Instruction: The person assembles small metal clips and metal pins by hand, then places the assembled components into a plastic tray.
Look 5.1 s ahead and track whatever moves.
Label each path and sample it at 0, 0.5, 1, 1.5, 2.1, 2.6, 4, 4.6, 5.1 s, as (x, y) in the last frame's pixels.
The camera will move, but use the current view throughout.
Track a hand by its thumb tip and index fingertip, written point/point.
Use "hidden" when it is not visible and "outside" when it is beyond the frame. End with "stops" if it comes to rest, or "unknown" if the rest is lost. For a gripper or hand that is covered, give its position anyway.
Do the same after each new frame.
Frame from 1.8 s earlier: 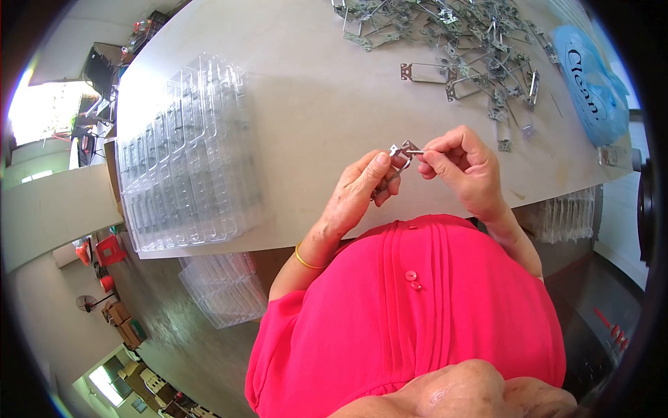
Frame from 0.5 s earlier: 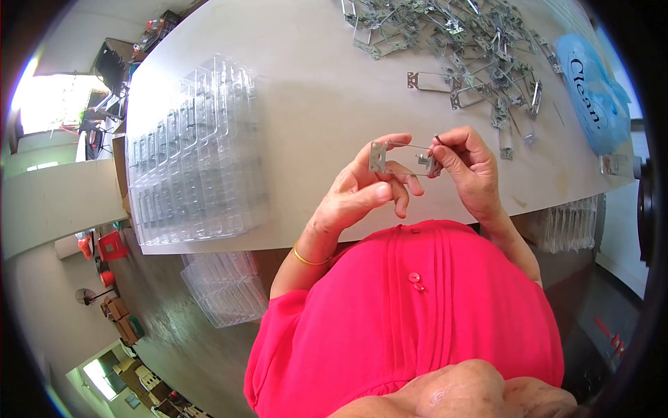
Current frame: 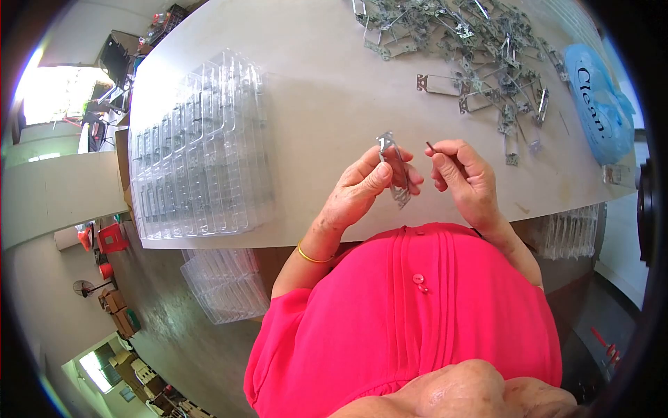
thin metal pin: (432, 148) (427, 155) (422, 162) (424, 164) (423, 169) (443, 174) (423, 158) (437, 190) (429, 162)
metal frame clip: (394, 169) (399, 172) (402, 168) (395, 174) (406, 171) (416, 186) (411, 173) (423, 198) (403, 179)
left hand: (386, 160)/(408, 148) (390, 160)/(418, 165) (396, 169)/(413, 168) (391, 163)/(412, 172) (404, 174)/(411, 178) (416, 193)/(415, 179) (407, 176)/(416, 172) (420, 202)/(420, 195) (400, 163)/(420, 182)
right hand: (438, 159)/(433, 154) (434, 164)/(431, 156) (429, 170)/(421, 157) (431, 175)/(422, 156) (431, 178)/(421, 154) (431, 175)/(430, 179) (435, 163)/(431, 161) (434, 171)/(434, 179) (440, 167)/(445, 165)

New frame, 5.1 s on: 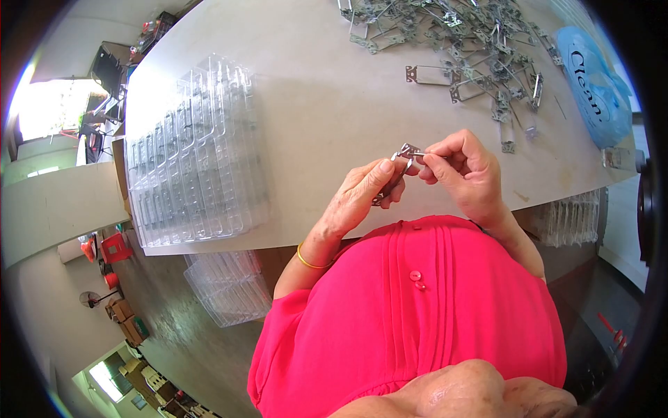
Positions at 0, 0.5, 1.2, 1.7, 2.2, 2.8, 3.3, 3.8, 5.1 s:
thin metal pin: (421, 154) (413, 157) (424, 139) (426, 144) (428, 141) (421, 150) stops
metal frame clip: (395, 172) (402, 160) (407, 158) (406, 167) (377, 176) (216, 183) (221, 176) (220, 179) (223, 186)
left hand: (390, 157)/(413, 175) (401, 170)/(402, 156) (398, 171)/(391, 139) (382, 183)/(382, 174) (344, 202)/(341, 202) (207, 204)/(208, 209) (210, 196)/(212, 203) (205, 201)/(208, 202) (269, 206)/(263, 192)
right hand: (432, 158)/(437, 156) (422, 162)/(423, 174) (431, 152)/(430, 151) (430, 154)/(430, 154) (431, 149)/(430, 150) (425, 156)/(427, 156) stops

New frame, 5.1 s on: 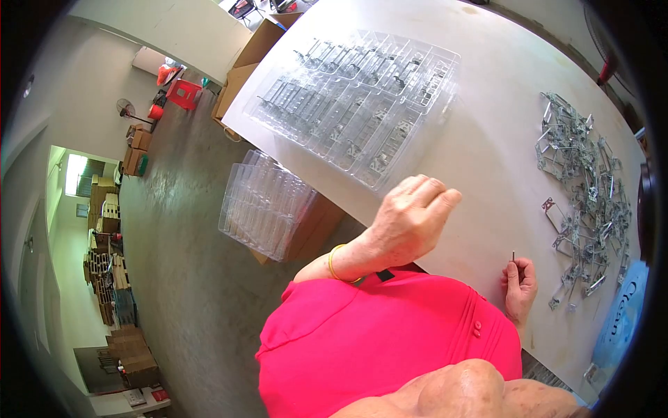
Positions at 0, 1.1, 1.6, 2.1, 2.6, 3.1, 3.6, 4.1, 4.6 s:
thin metal pin: (514, 257) (513, 257) (513, 256) (514, 256) (513, 256) (517, 260) (516, 273) (552, 274) (522, 263)
metal frame clip: (554, 215) (554, 215) (554, 215) (554, 215) (554, 215) (554, 215) (555, 213) (527, 247) (509, 262)
left hand: (437, 201)/(452, 191) (337, 128)/(341, 122) (328, 124)/(332, 114) (304, 121)/(303, 117) (277, 119)/(283, 106) (466, 198)/(479, 194) (543, 207)/(551, 198) (516, 236)/(519, 230) (511, 247)/(509, 243)
right hand: (513, 264)/(513, 264) (512, 263)/(512, 264) (513, 263)/(512, 263) (513, 263)/(512, 264) (513, 262)/(513, 263) (516, 270)/(515, 268) (515, 280)/(514, 279) (547, 276)/(552, 271) (522, 269)/(527, 265)

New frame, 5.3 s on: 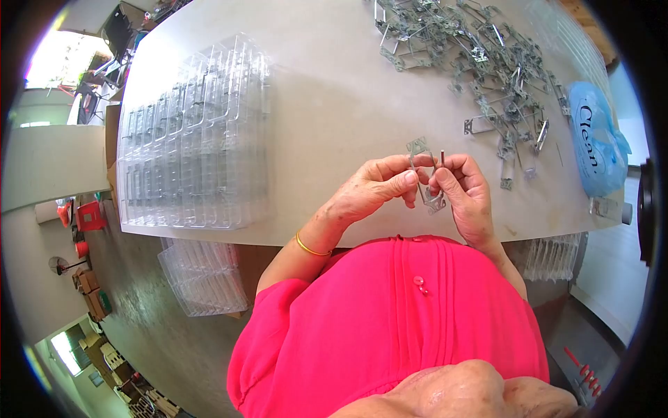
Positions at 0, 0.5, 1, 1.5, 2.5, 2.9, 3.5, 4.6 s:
thin metal pin: (443, 159) (431, 163) (425, 170) (423, 179) (446, 172) (430, 169) (427, 179) (420, 175)
metal frame clip: (426, 175) (404, 180) (409, 176) (406, 198) (406, 193) (417, 188) (412, 200) (411, 198)
left hand: (416, 175)/(430, 165) (398, 169)/(412, 170) (404, 182)/(405, 176) (408, 206)/(404, 191) (397, 178)/(418, 188) (415, 194)/(418, 189) (413, 213)/(413, 194) (410, 190)/(420, 189)
right hand: (443, 173)/(441, 170) (439, 175)/(438, 173) (436, 179)/(436, 176) (428, 188)/(427, 185) (441, 178)/(449, 170) (438, 177)/(439, 179) (441, 179)/(424, 185) (436, 182)/(444, 182)

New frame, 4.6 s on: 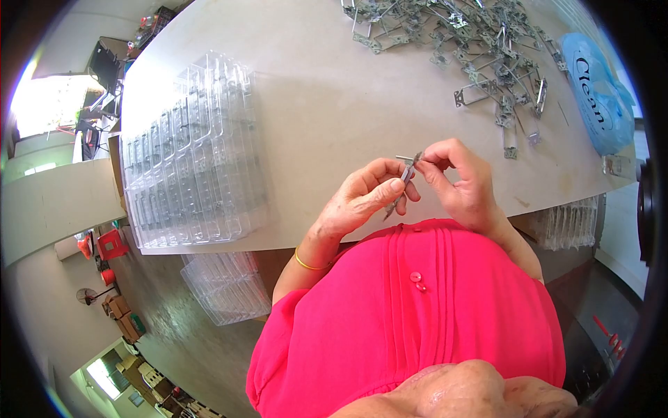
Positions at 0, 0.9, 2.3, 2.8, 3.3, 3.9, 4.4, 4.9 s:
thin metal pin: (408, 159) (418, 137) (422, 149) (420, 153) (450, 140) (431, 153) (425, 154) (440, 189)
metal frame clip: (403, 185) (385, 152) (390, 164) (400, 175) (400, 172) (396, 168) (409, 170) (413, 193)
left hand: (398, 177)/(412, 173) (380, 170)/(381, 125) (384, 168)/(393, 173) (397, 185)/(399, 185) (386, 169)/(391, 182) (384, 171)/(392, 181) (396, 183)/(404, 190) (402, 197)/(415, 201)
right hand: (426, 164)/(434, 162) (426, 149)/(423, 153) (433, 163)/(432, 159) (428, 166)/(425, 162) (448, 143)/(448, 142) (435, 158)/(436, 151) (434, 158)/(415, 153) (434, 167)/(435, 179)

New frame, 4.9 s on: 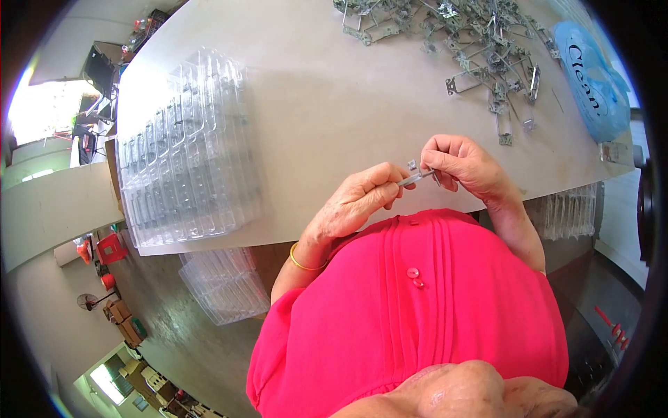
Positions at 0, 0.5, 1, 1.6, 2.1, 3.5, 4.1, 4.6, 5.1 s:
thin metal pin: (434, 176) (433, 149) (411, 149) (415, 142) (417, 142) (425, 129) (413, 131) (399, 153) (423, 155)
metal frame clip: (407, 180) (401, 177) (385, 156) (388, 155) (389, 155) (400, 157) (385, 142) (358, 148) (354, 147)
left hand: (395, 184)/(409, 188) (392, 177)/(398, 190) (375, 158)/(385, 169) (381, 159)/(393, 168) (380, 159)/(395, 161) (391, 172)/(389, 165) (397, 155)/(392, 142) (370, 164)/(365, 162) (352, 158)/(344, 159)
right hand: (427, 154)/(429, 165) (439, 130)/(439, 138) (427, 156)/(431, 150) (428, 151)/(429, 145) (430, 152)/(429, 143) (432, 143)/(432, 144) (416, 140)/(420, 141) (404, 162)/(407, 163) (426, 165)/(430, 165)

